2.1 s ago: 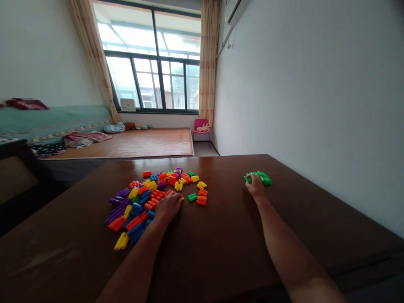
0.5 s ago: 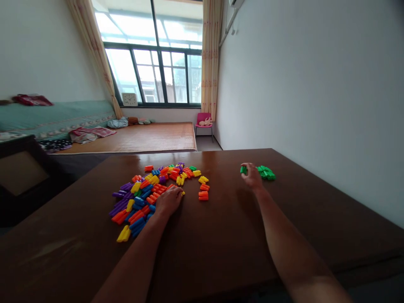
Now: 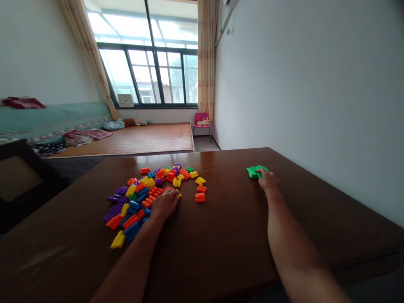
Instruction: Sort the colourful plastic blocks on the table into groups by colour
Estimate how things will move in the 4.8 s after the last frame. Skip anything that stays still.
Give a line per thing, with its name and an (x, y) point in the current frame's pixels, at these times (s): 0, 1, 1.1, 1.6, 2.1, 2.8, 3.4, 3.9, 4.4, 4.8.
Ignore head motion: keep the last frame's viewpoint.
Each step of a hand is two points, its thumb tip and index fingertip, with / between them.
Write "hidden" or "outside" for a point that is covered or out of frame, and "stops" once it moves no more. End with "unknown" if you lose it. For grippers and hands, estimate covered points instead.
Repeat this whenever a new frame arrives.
green plastic block: (189, 170) (189, 170) (189, 170) (195, 173) (269, 173) hidden hidden hidden hidden hidden
green plastic block: hidden hidden hidden hidden hidden hidden (166, 172) (175, 176) (197, 194) (207, 189)
green plastic block: (133, 197) (133, 197) (133, 197) (133, 197) (133, 197) (133, 197) (133, 197) (138, 196) (143, 196) (147, 195)
left hand: (178, 195)/(179, 195) (178, 196)/(180, 198) (178, 196)/(180, 198) (178, 196)/(180, 197) (178, 195)/(180, 195) (178, 196)/(180, 198) (177, 199)/(180, 198) (137, 194)/(139, 194) (143, 193)/(144, 190) (146, 197)/(148, 190)
right hand: (263, 178)/(258, 172) (193, 174)/(191, 171) (191, 171)/(190, 169) (197, 174)/(197, 172) (267, 168)/(269, 170) (212, 173)/(211, 171) (168, 174)/(165, 172) (177, 180)/(179, 175) (198, 196)/(202, 191) (210, 190)/(211, 187)

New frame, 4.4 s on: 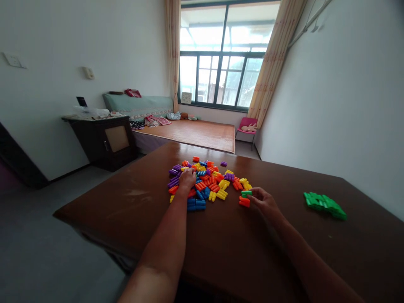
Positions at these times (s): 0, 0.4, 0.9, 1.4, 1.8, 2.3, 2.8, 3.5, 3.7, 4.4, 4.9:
green plastic block: (246, 194) (254, 194) (264, 198) (269, 198) (273, 199) (269, 199) (267, 201) (272, 200) (275, 198) hidden hidden
green plastic block: (194, 177) (197, 178) (240, 193) (258, 203) (258, 203) (258, 203) (267, 205) (271, 205) (273, 203) hidden hidden
left hand: (195, 174)/(195, 172) (197, 179)/(199, 174) (238, 191)/(244, 189) (254, 178)/(258, 177) (258, 170)/(256, 166) (249, 191)/(254, 192) (241, 198)/(249, 201) (240, 201)/(248, 203) (241, 202)/(247, 204) (244, 204)/(249, 207) (244, 205)/(250, 209)
right hand: (247, 196)/(249, 194) (256, 196)/(257, 194) (269, 196)/(267, 195) (263, 192)/(260, 190) (235, 219)/(230, 201) (264, 198)/(261, 194) (266, 200)/(263, 200) (269, 212)/(265, 198) (272, 205)/(270, 194) (299, 188)/(304, 184) (246, 186)/(250, 185)

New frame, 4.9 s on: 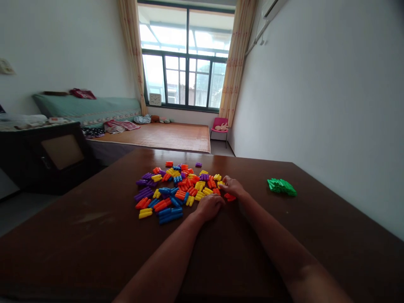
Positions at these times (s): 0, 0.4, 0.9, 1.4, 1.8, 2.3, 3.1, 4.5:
yellow plastic block: (221, 183) (223, 190) (241, 182) (229, 172) (229, 168) stops
yellow plastic block: (217, 178) (217, 178) (217, 178) (217, 178) (217, 178) (217, 178) (239, 173) (231, 167)
left hand: (219, 203)/(225, 206) (220, 203)/(226, 205) (219, 202)/(225, 204) (219, 203)/(225, 205) (219, 203)/(225, 205) (223, 205)/(228, 207) (223, 207)/(229, 204) (208, 191)/(213, 195)
right hand: (220, 184)/(224, 183) (224, 190)/(223, 185) (238, 184)/(241, 180) (233, 174)/(232, 172) (233, 169)/(233, 168) (235, 171)/(233, 171) (241, 174)/(239, 171) (208, 183)/(206, 183)

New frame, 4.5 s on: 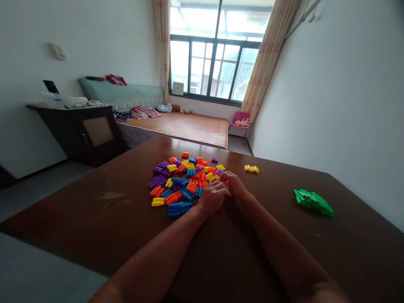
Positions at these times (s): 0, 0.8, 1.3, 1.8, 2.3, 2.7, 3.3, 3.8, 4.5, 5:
yellow plastic block: hidden (241, 170) (255, 167) (254, 169) (254, 170) (254, 170) hidden hidden hidden hidden
yellow plastic block: (211, 177) (211, 177) (211, 177) (211, 177) (211, 177) (211, 179) (256, 175) (255, 173) (256, 168) hidden
left hand: (224, 192)/(229, 197) (229, 211)/(231, 216) (229, 209)/(231, 214) (230, 210)/(231, 214) (229, 211)/(231, 214) (229, 210)/(232, 214) (228, 208)/(231, 214) (228, 207)/(230, 213) (228, 208)/(230, 214) (229, 211)/(230, 216)
right hand: (224, 182)/(222, 181) (241, 175)/(241, 170) (251, 171)/(253, 166) (241, 164)/(238, 161) (222, 169)/(226, 172) (213, 179)/(209, 177) (255, 179)/(256, 176) (257, 177)/(258, 175) (258, 170)/(258, 167) (258, 178)/(259, 175)

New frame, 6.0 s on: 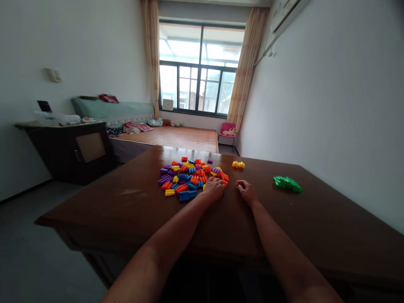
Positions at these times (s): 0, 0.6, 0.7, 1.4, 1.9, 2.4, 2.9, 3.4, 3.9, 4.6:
yellow plastic block: hidden hidden hidden (196, 166) (243, 167) (247, 169) (250, 171) (247, 166) stops
yellow plastic block: hidden (212, 186) (212, 186) (212, 186) (212, 186) (212, 186) (212, 186) (212, 186) (214, 186) (251, 164)
left hand: (222, 191)/(225, 191) (173, 172)/(167, 168) (178, 172)/(173, 168) (179, 175)/(182, 175) (181, 172)/(182, 171) (184, 170)/(183, 169) stops
right hand: (239, 186)/(237, 183) (237, 186)/(235, 183) (237, 186)/(236, 184) (198, 168)/(195, 167) (242, 170)/(244, 168) unknown

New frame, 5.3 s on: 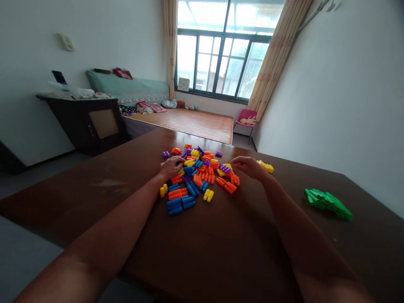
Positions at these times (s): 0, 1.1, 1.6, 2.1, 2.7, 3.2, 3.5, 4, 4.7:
yellow plastic block: (221, 173) (279, 164) (251, 170) hidden hidden hidden hidden hidden hidden
yellow plastic block: (208, 195) (208, 195) (208, 195) (208, 195) (221, 175) (251, 166) stops
yellow plastic block: (229, 167) (229, 167) (229, 167) (229, 167) (229, 167) (229, 167) (229, 167) (244, 168) (263, 170)
right hand: (236, 166)/(233, 165) (276, 161)/(282, 160) (252, 173)/(254, 172) (238, 168)/(238, 167) (222, 181)/(225, 175) (251, 162)/(257, 165) (250, 164)/(253, 165) (230, 169)/(229, 161) (263, 168)/(268, 169)

